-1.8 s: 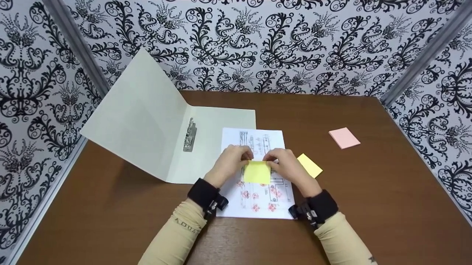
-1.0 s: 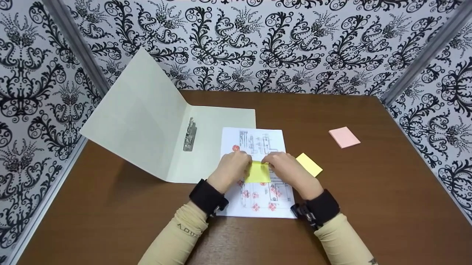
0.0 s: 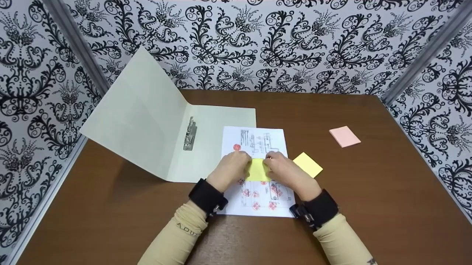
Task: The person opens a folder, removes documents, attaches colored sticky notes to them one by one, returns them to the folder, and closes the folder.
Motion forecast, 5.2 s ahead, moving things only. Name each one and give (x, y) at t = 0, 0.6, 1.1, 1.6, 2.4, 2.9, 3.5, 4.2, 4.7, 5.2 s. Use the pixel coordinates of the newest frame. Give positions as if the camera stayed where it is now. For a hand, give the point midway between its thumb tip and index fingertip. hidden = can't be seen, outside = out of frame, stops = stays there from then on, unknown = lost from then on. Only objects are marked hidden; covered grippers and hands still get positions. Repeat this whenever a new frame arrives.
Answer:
left hand: (247, 173) (250, 173) (249, 173) (247, 175) (245, 175) (247, 176) (272, 207) (276, 212) (276, 208) (281, 189)
right hand: (268, 171) (261, 172) (261, 175) (266, 175) (268, 175) (275, 169) (281, 162) (279, 162) (283, 161) (286, 157)

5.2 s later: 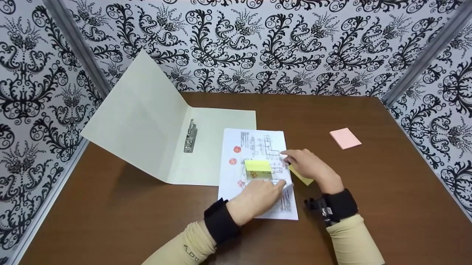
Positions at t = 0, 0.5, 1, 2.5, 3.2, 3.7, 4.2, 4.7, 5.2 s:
white page with red stamps: (254, 169) (251, 159) (251, 157) (215, 152) (192, 155) (198, 158) (199, 157) (191, 156) (191, 156)
left hand: (281, 191) (278, 173) (271, 169) (191, 151) (155, 160) (166, 169) (185, 164) (239, 176) (243, 193)
right hand: (286, 159) (288, 157) (289, 156) (283, 175) stops

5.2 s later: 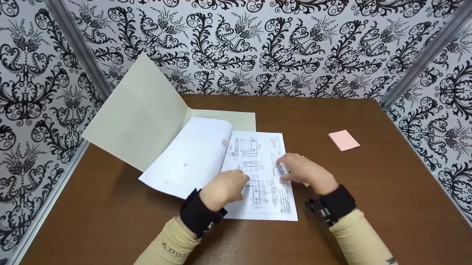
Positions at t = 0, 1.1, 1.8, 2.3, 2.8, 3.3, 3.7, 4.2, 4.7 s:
pink sticky note pad: (344, 140) (342, 140) (338, 144) (338, 146) (310, 130) (275, 152) (268, 155) (263, 148) (261, 153)
left hand: (243, 194) (243, 195) (243, 194) (243, 195) (246, 190) (261, 154) (264, 153) (259, 144) (259, 145)
right hand: (281, 173) (351, 142) (344, 144) (344, 140) (317, 124) (279, 146) (273, 147) (262, 153) (261, 161)

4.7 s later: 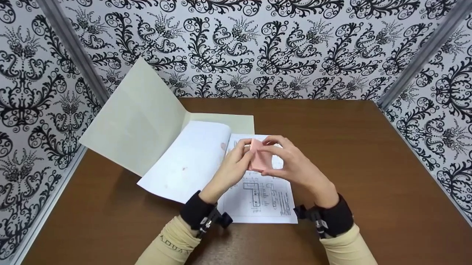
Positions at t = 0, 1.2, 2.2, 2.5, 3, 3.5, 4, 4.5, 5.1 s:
pink sticky note pad: (260, 155) (255, 158) (254, 158) (256, 159) (266, 164) (308, 201) (320, 201) (319, 202) (318, 195)
pink sticky note: hidden (263, 149) (273, 152) (274, 151) (317, 135) (337, 137) (340, 136) (341, 137) (338, 138)
left hand: (257, 147) (260, 148) (255, 153) (253, 154) (260, 160) (306, 191) (316, 194) (311, 210) (313, 201)
right hand: (260, 164) (269, 154) (278, 150) (283, 149) (325, 135) (346, 136) (350, 136) (350, 136) (345, 138)

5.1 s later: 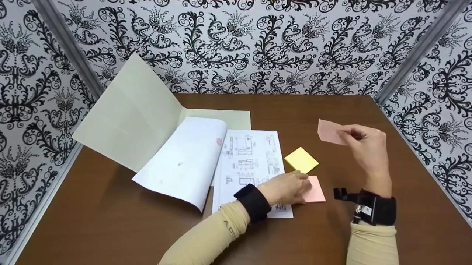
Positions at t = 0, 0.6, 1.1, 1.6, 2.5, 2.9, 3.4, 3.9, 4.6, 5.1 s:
pink sticky note pad: (311, 189) (305, 181) stops
pink sticky note: (333, 132) (284, 139) (256, 156) (252, 170) stops
left hand: (309, 196) (275, 146) (253, 150) (251, 159) (249, 164) (248, 162) (242, 166) (241, 170) stops
right hand: (340, 132) (294, 140) (259, 164) (262, 164) (261, 170) (260, 175) (260, 176) (260, 175) (261, 175) (254, 175)

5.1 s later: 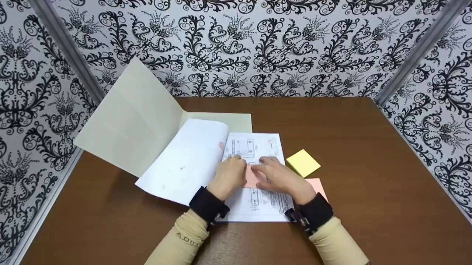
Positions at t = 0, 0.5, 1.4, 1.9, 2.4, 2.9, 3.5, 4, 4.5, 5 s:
white page with red stamps: (187, 161) (187, 161) (187, 161) (187, 161) (187, 161) (187, 161) (187, 161) (191, 165) (192, 164) (199, 166)
left hand: (243, 177) (243, 178) (241, 179) (241, 179) (241, 178) (241, 172) (192, 148) (180, 148) (182, 146) (183, 145)
right hand: (256, 178) (259, 178) (265, 178) (267, 178) (270, 179) stops

